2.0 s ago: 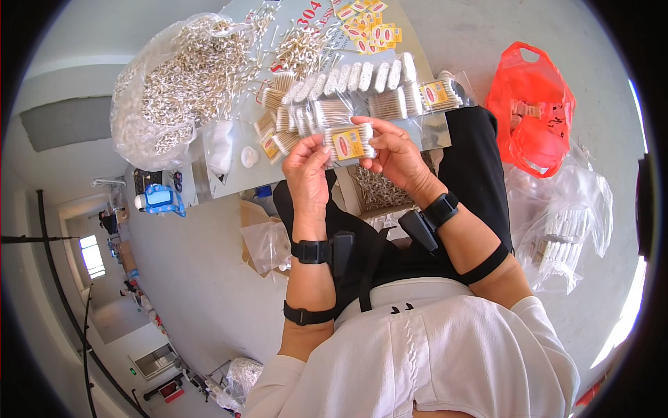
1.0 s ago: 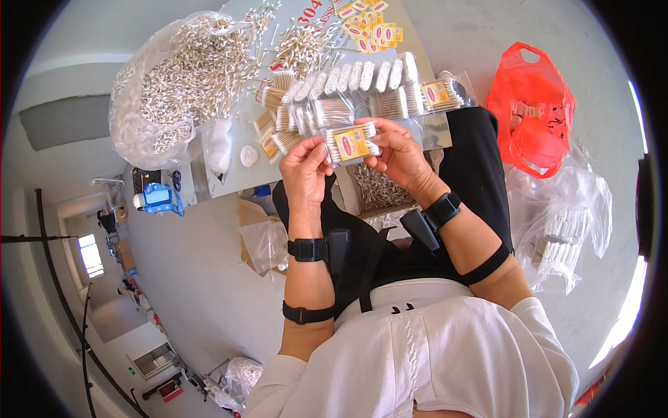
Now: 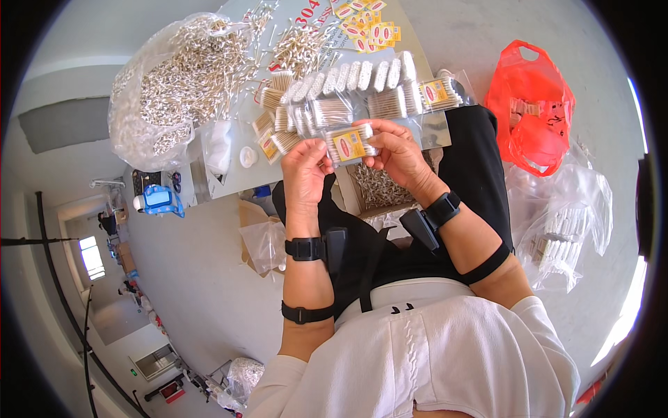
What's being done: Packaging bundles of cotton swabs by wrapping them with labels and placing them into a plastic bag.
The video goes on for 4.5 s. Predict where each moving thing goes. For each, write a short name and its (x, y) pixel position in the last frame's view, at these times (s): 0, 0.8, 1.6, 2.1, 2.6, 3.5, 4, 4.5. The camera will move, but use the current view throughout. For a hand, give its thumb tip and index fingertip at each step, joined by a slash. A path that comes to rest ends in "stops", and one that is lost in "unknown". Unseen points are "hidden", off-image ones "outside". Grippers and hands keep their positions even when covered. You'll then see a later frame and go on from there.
right hand: (372, 139)/(356, 125) (368, 140)/(355, 127) (368, 139)/(356, 127) (366, 139)/(356, 127) (368, 140)/(354, 128) (367, 142)/(358, 128) (353, 154)/(347, 127) (349, 151)/(348, 133)

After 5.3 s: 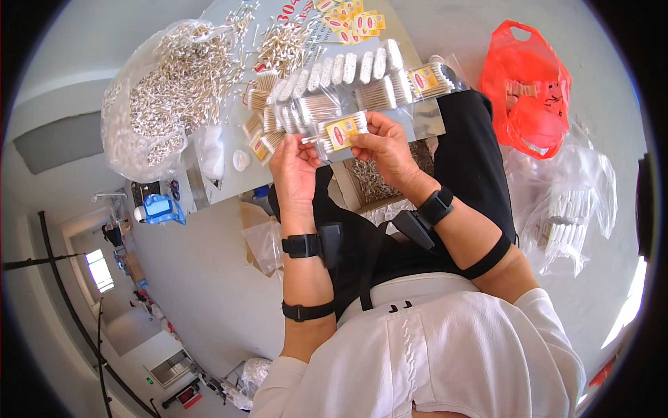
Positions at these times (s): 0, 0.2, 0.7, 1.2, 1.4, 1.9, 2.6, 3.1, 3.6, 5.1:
clear packet of cotton swabs with yellow label: (341, 132) (342, 132) (350, 125) (347, 134) (347, 134) (373, 128) (403, 128) (394, 132) (392, 117) (362, 167)
wooden cotton swab: (315, 138) (317, 138) (300, 138) (290, 144) (292, 148) (317, 143) (340, 137) (329, 142) (323, 160) (337, 209)
wooden cotton swab: hidden hidden (302, 139) (309, 142) (312, 143) (320, 146) (347, 146) (336, 148) stops
left hand: (292, 137)/(299, 139) (305, 135)/(306, 138) (282, 142)/(282, 145) (277, 144)/(285, 145) (274, 148)/(283, 147) (300, 146)/(301, 147) (330, 139)/(327, 137) (316, 153)/(311, 151) (308, 171)/(302, 171) (335, 200)/(333, 196)
right hand: (352, 138)/(350, 125) (352, 137)/(351, 126) (361, 129)/(359, 120) (356, 135)/(356, 128) (356, 135)/(355, 127) (385, 128)/(383, 122) (414, 130)/(412, 123) (395, 137)/(402, 129) (398, 130)/(425, 118) (338, 220)/(329, 209)

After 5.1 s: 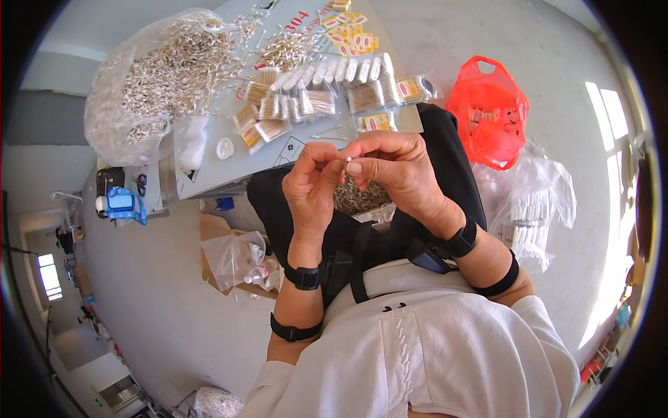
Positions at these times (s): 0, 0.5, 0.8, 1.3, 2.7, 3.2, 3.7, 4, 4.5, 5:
wooden cotton swab: (348, 164) (345, 156) (345, 156) (349, 156) (336, 138) (337, 139) (339, 140) (342, 142) (347, 142) (354, 139)
wooden cotton swab: (329, 138) (329, 138) (329, 138) (329, 138) hidden hidden (338, 136) (342, 138) (346, 138) (353, 136)
left hand: (343, 160)/(340, 158) (341, 159)/(338, 158) (341, 157)/(338, 155) (344, 159)/(341, 160) (328, 144)/(324, 140) (326, 145)/(323, 144) (333, 146)/(335, 147) (336, 145)/(341, 148) (340, 145)/(345, 149) (346, 138)/(347, 144)
right hand: (352, 168)/(345, 156) (354, 157)/(346, 149) (354, 161)/(345, 150) (369, 132)/(354, 151) (390, 128)/(405, 124) (384, 132)/(401, 133) stops

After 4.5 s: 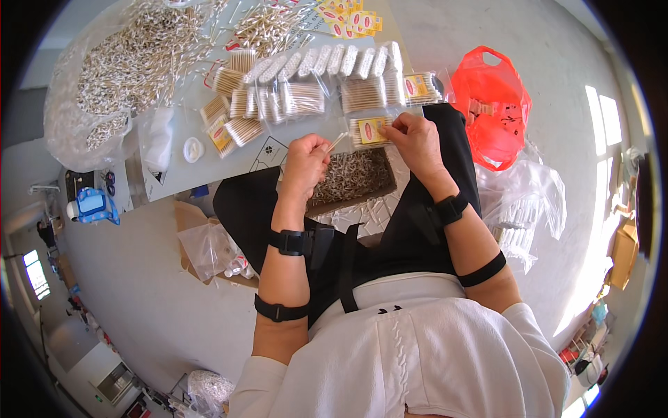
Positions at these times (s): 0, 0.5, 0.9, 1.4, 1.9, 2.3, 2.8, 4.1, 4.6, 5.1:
wooden cotton swab: hidden hidden hidden hidden hidden (228, 46) (320, 134) (322, 135) (340, 131) hidden
left hand: (327, 145)/(333, 150) (334, 136)/(335, 142) (328, 135)/(327, 128) (348, 135)/(338, 109) (265, 45)/(257, 41) (211, 50)/(211, 51) (300, 134)/(302, 137) (299, 135)/(301, 140) (333, 134)/(329, 127) (344, 156)/(335, 127)

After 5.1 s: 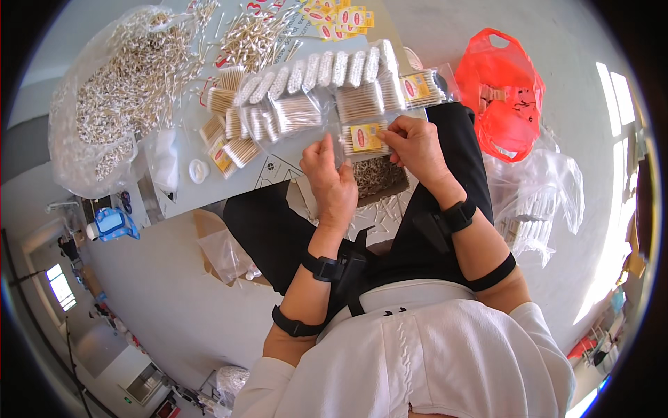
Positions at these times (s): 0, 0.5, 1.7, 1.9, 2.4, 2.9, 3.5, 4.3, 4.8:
clear packet of cotton swabs with yellow label: (364, 138) (354, 136) (344, 153) (341, 154) (340, 153) (342, 152) (340, 150) (311, 176) (319, 200)
left hand: (347, 164)/(335, 136) (339, 153)/(329, 129) (329, 150)/(332, 147) (327, 147)/(328, 142) (324, 140)/(321, 139) (317, 144)/(317, 145) (324, 151)/(320, 143) (287, 166)/(297, 161) (289, 191)/(314, 157)
right hand: (381, 133)/(389, 141) (367, 145)/(369, 147) (352, 146)/(355, 139) (351, 145)/(347, 137) (342, 137)/(346, 131) (352, 138)/(356, 133) (356, 142)/(357, 138) (308, 228)/(306, 165) (296, 223)/(285, 177)

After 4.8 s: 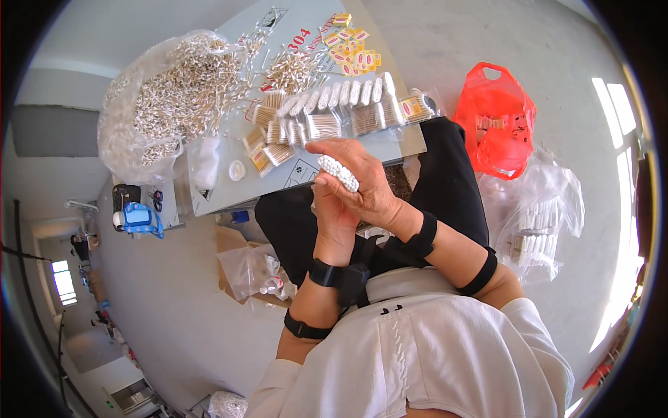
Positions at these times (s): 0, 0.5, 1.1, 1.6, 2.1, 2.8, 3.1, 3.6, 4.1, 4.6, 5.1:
clear packet of cotton swabs with yellow label: (337, 175) (333, 177) (331, 177) (331, 164) (327, 174) (332, 169) (333, 165) (327, 168) (332, 158) (347, 166) (366, 185)
left hand: (315, 173)/(335, 151) (322, 170)/(331, 160) (321, 167)/(329, 156) (315, 167)/(322, 157) (316, 166)/(325, 160) (317, 164)/(325, 157) (316, 161)/(323, 163) (317, 161)/(323, 162) (305, 158)/(311, 157) (336, 159)/(333, 162) (346, 185)/(348, 181)
right hand: (319, 180)/(315, 144) (313, 200)/(315, 145) (312, 196)/(316, 142) (331, 178)/(317, 141) (321, 197)/(309, 144) (333, 171)/(312, 144) (361, 145)/(321, 142) (332, 196)/(315, 148) (335, 163)/(330, 140) (355, 160)/(348, 138) (370, 177)/(371, 175)

